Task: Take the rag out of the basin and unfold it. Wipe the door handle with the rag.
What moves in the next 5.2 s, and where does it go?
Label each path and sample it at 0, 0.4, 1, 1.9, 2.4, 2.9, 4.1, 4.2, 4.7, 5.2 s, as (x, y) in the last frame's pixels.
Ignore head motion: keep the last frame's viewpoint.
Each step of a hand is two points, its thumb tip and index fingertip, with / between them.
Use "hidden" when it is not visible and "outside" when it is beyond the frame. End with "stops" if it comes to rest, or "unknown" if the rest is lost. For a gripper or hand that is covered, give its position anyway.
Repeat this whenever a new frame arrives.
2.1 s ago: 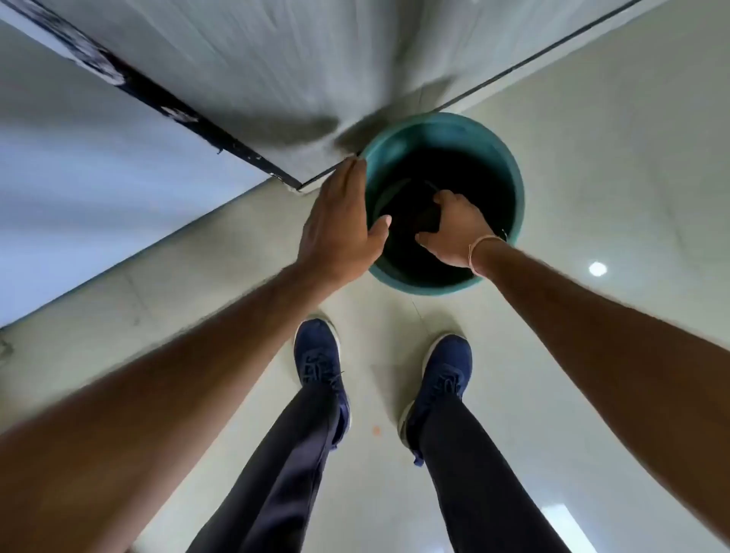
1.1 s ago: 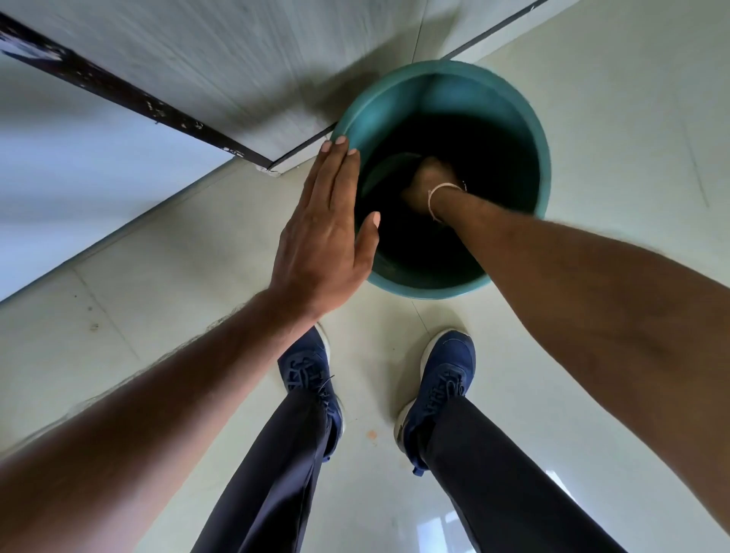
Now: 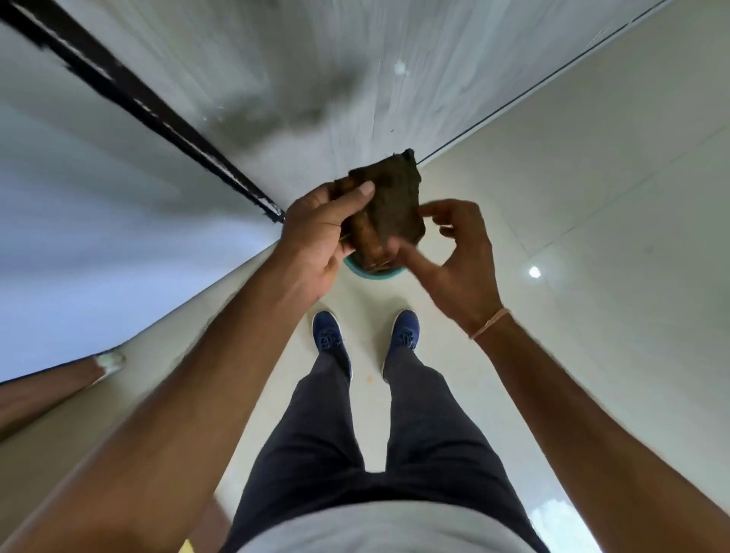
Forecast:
brown rag: (384, 209) (328, 238) outside outside outside outside outside outside outside outside
left hand: (370, 195)/(371, 184) (298, 217)/(300, 196) outside outside outside outside outside unknown
right hand: (390, 242)/(418, 216) (350, 222)/(348, 228) outside outside outside outside outside outside outside outside

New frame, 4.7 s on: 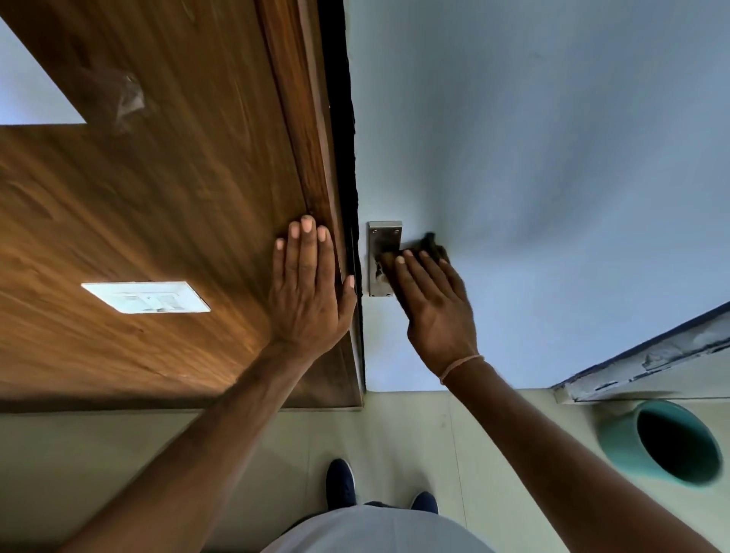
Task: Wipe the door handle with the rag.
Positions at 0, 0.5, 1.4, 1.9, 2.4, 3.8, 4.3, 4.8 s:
brown rag: (411, 260) (440, 265) (419, 272) (438, 270) (441, 282) (392, 274) (393, 261) (405, 273)
right hand: (424, 297)/(407, 259) (435, 310)/(433, 261) (424, 294)/(413, 259) (433, 292)/(429, 261) (442, 310)/(436, 270) (392, 282)/(394, 255) (380, 282)/(365, 266) (399, 289)/(386, 279)

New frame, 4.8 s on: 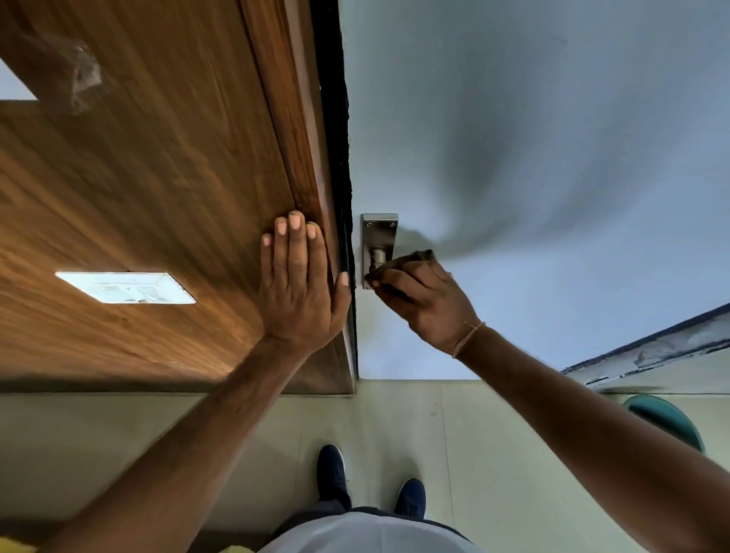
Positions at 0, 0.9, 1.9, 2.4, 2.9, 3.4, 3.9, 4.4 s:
brown rag: (399, 268) (435, 275) (423, 300) (397, 298) (395, 295) (442, 287) (443, 282) (427, 269)
left hand: (335, 268)/(298, 224) (333, 273)/(297, 229) (339, 273)/(299, 228) (340, 288)/(305, 231) (338, 287)/(306, 231) (336, 284)/(303, 229) (341, 282)/(301, 231) (343, 282)/(301, 231)
right hand: (392, 285)/(379, 275) (425, 283)/(413, 275) (444, 302)/(452, 287) (405, 291)/(399, 271) (403, 285)/(384, 258) (449, 274)/(448, 252) (446, 271)/(447, 264) (442, 257)/(434, 259)

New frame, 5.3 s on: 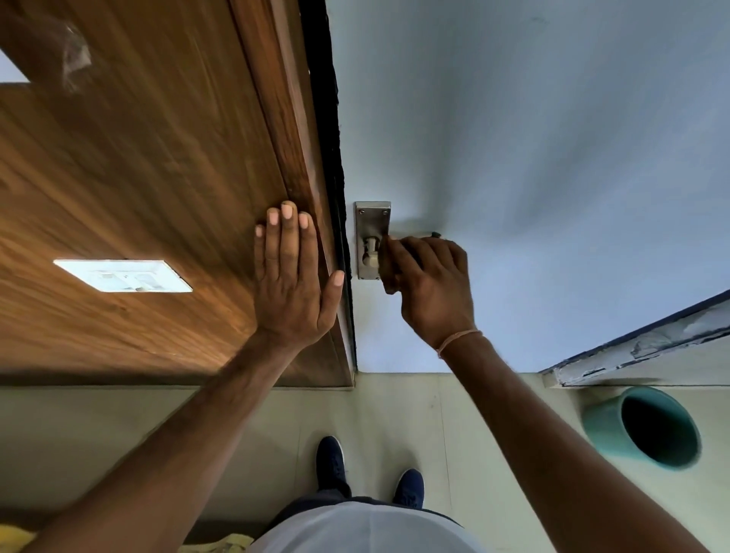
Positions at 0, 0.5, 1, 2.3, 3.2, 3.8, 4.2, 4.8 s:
brown rag: (396, 260) (419, 260) (415, 261) (358, 279) (403, 265) (387, 256) (465, 267) (464, 309)
left hand: (334, 265)/(295, 214) (333, 266)/(293, 215) (336, 266)/(294, 216) (328, 270)/(295, 218) (324, 275)/(296, 221) (324, 269)/(295, 217) (326, 269)/(291, 217) (417, 280)/(440, 301)
right hand: (412, 274)/(399, 237) (447, 280)/(427, 259) (433, 274)/(418, 257) (370, 288)/(364, 273) (406, 271)/(394, 267) (394, 264)/(376, 243) (478, 277)/(465, 259) (480, 307)/(457, 288)

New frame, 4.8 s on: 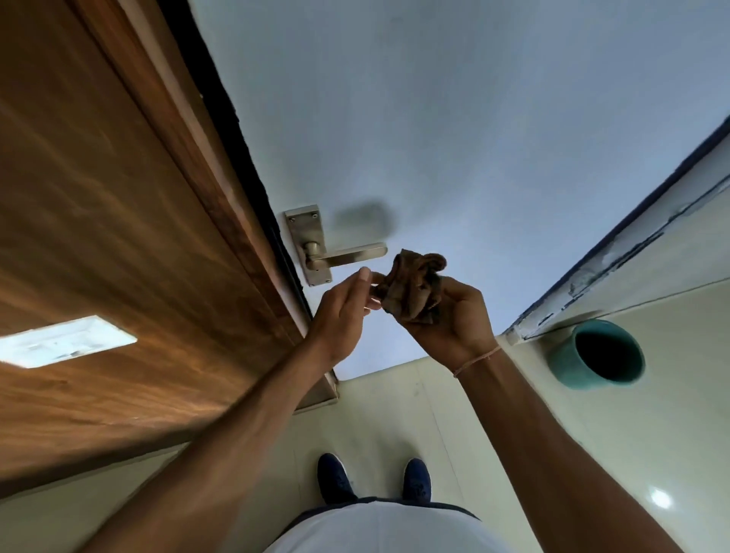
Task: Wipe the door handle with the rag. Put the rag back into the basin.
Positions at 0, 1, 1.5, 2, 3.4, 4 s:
brown rag: (412, 286) outside outside outside (613, 349) (586, 360)
left hand: (364, 268)/(389, 284) (708, 375)/(712, 386) outside outside (610, 350)/(600, 335) (593, 355)/(586, 341)
right hand: (426, 281)/(401, 268) outside outside outside (624, 352)/(623, 346) (586, 364)/(585, 358)

